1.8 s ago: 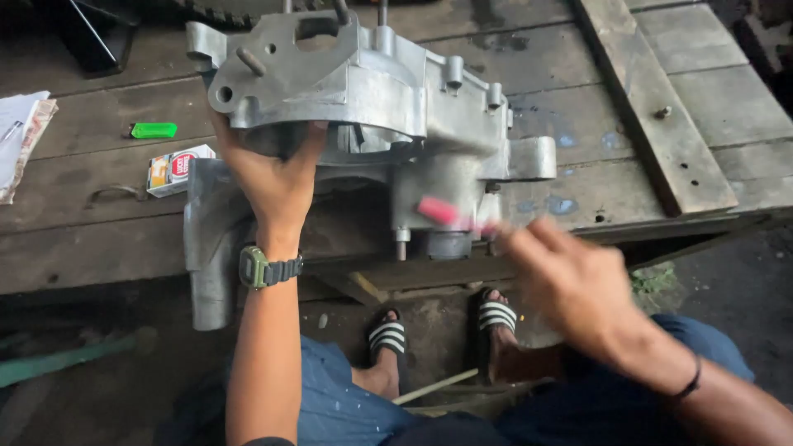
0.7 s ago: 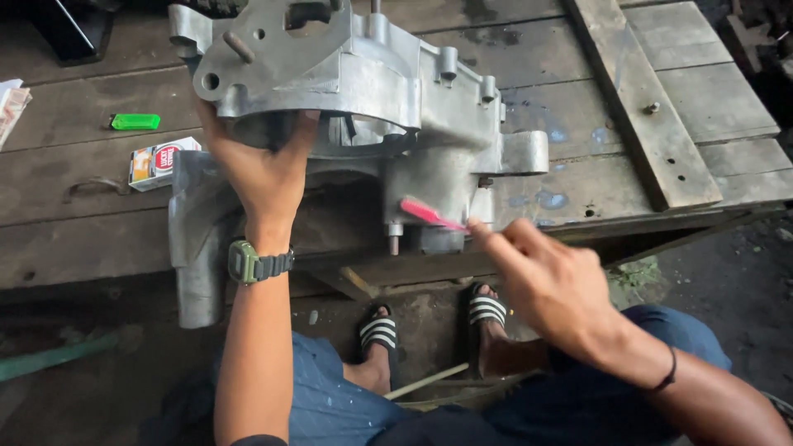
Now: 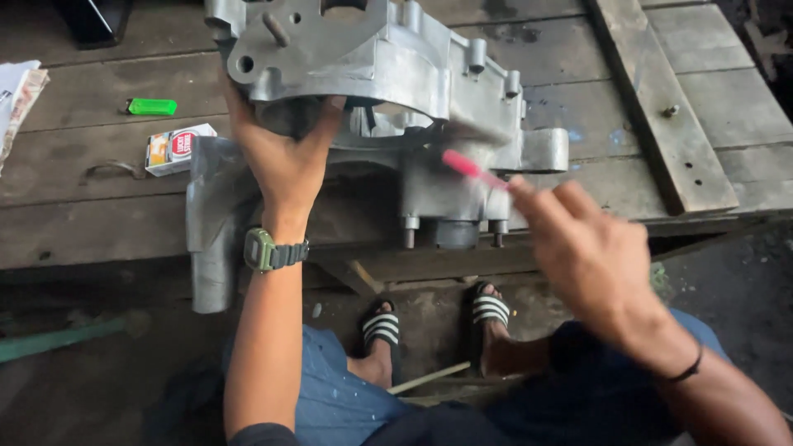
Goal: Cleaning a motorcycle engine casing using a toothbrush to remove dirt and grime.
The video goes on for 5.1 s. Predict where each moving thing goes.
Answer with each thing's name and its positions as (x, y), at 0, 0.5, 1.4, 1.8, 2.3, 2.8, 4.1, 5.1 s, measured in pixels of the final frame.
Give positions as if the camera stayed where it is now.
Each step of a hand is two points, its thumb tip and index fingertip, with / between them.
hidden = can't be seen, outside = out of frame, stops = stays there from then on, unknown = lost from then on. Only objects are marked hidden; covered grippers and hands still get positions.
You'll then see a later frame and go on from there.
pink toothbrush: (498, 183) (483, 186) (516, 186) (486, 219) (514, 187) (510, 190) (499, 197) (510, 186)
right hand: (525, 210)/(519, 183) (527, 216)/(504, 182) (554, 214)/(535, 186) (534, 249)/(499, 225) (549, 217)/(526, 192) (553, 209)/(523, 193) (541, 237)/(511, 211) (553, 212)/(524, 183)

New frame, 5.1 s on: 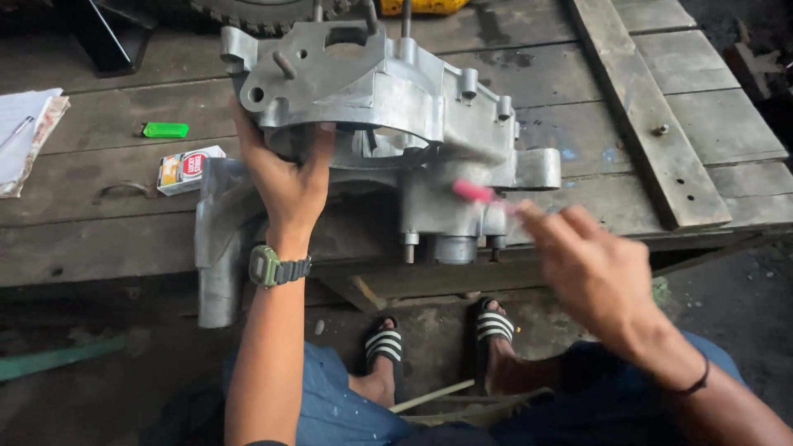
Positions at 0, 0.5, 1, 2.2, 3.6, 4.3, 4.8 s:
pink toothbrush: (506, 204) (474, 239) (491, 218) (498, 209) (493, 215) (504, 210) (489, 220)
left hand: (328, 118)/(267, 79) (335, 123)/(268, 89) (342, 130)/(264, 87) (356, 145)/(234, 86) (329, 142)/(234, 109) (303, 154)/(238, 94) (300, 147)/(259, 96)
right hand: (547, 229)/(518, 201) (524, 274)/(490, 240) (539, 248)/(508, 220) (539, 235)/(515, 211) (528, 234)/(513, 218) (535, 231)/(517, 213) (531, 235)/(507, 223)

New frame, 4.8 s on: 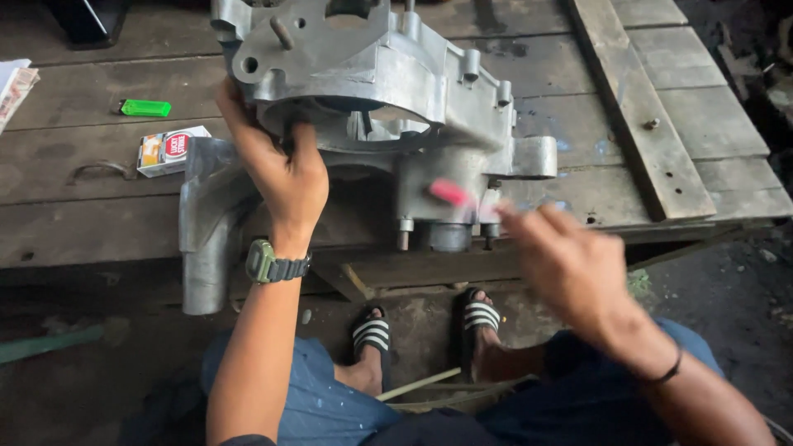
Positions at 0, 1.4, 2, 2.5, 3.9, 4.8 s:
pink toothbrush: (484, 208) (476, 216) (479, 214) (493, 195) (465, 234) (461, 232)
left hand: (293, 127)/(251, 70) (294, 126)/(269, 98) (324, 100)/(265, 88) (325, 101)/(265, 88) (346, 103)/(265, 82) (337, 105)/(265, 82)
right hand: (526, 224)/(503, 211) (528, 241)/(494, 223) (523, 237)/(496, 218) (526, 220)/(512, 201) (522, 268)/(480, 230) (509, 269)/(476, 230)

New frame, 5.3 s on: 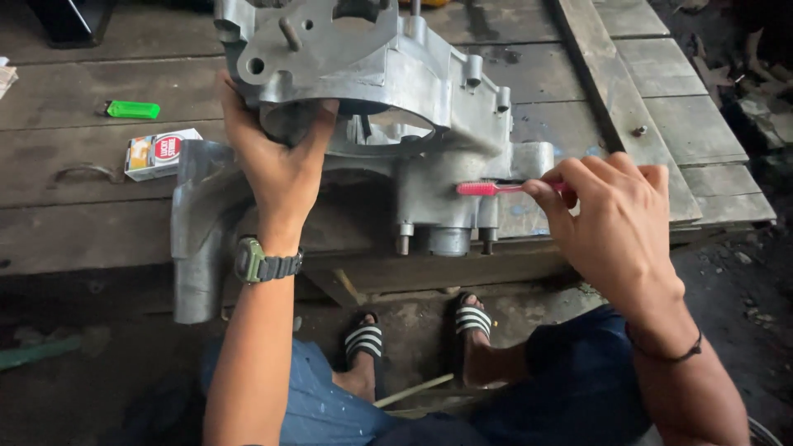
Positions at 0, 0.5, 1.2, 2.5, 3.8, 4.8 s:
pink toothbrush: (514, 188) (511, 168) (514, 169) (465, 203) (494, 205) (474, 187)
left hand: (330, 97)/(271, 69) (342, 100)/(262, 68) (338, 105)/(269, 83) (336, 104)/(266, 83) (324, 109)/(267, 94) (326, 108)/(268, 81)
right hand: (524, 187)/(558, 201) (516, 168)/(556, 168) (510, 186)/(554, 187) (528, 260)/(478, 199) (560, 233)/(508, 195) (544, 217)/(492, 176)

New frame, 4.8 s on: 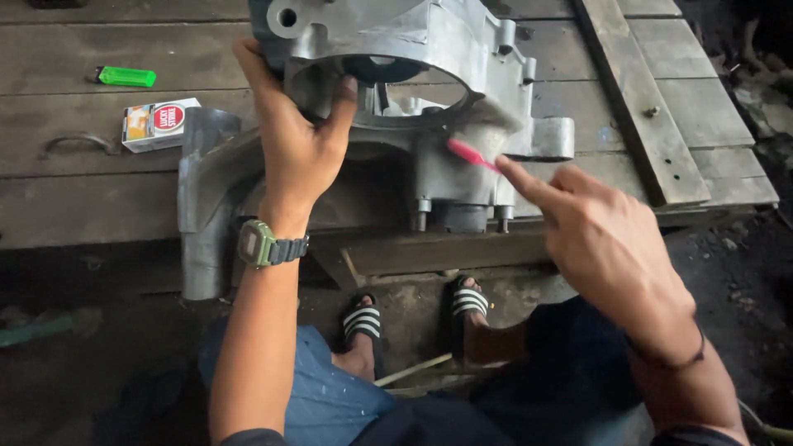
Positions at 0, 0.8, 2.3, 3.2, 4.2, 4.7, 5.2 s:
pink toothbrush: (493, 167) (524, 165) (476, 184) (514, 128) (495, 167) (511, 157) (489, 170)
right hand: (564, 198)/(512, 156) (583, 196)/(541, 155) (545, 227)/(488, 176) (511, 136)/(566, 123) (532, 117)/(543, 151) (534, 110)/(553, 128) (499, 135)/(528, 152)

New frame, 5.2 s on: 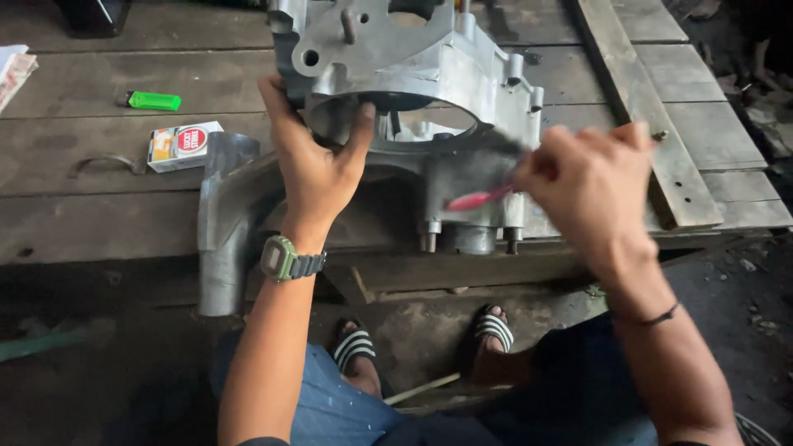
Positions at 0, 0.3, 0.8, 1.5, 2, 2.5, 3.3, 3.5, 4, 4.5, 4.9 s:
pink toothbrush: (501, 192) (506, 196) (542, 170) (537, 171) (502, 199) (531, 180) (536, 185) (507, 208) (546, 168) (498, 202) (532, 178)
right hand: (510, 158)/(539, 175) (518, 161)/(546, 177) (578, 129)/(595, 155) (561, 128)/(580, 155) (519, 162)/(547, 179) (557, 141)/(574, 162) (563, 144)/(583, 171) (532, 169)/(546, 195) (574, 128)/(591, 158) (520, 161)/(541, 182) (561, 142)/(577, 168)

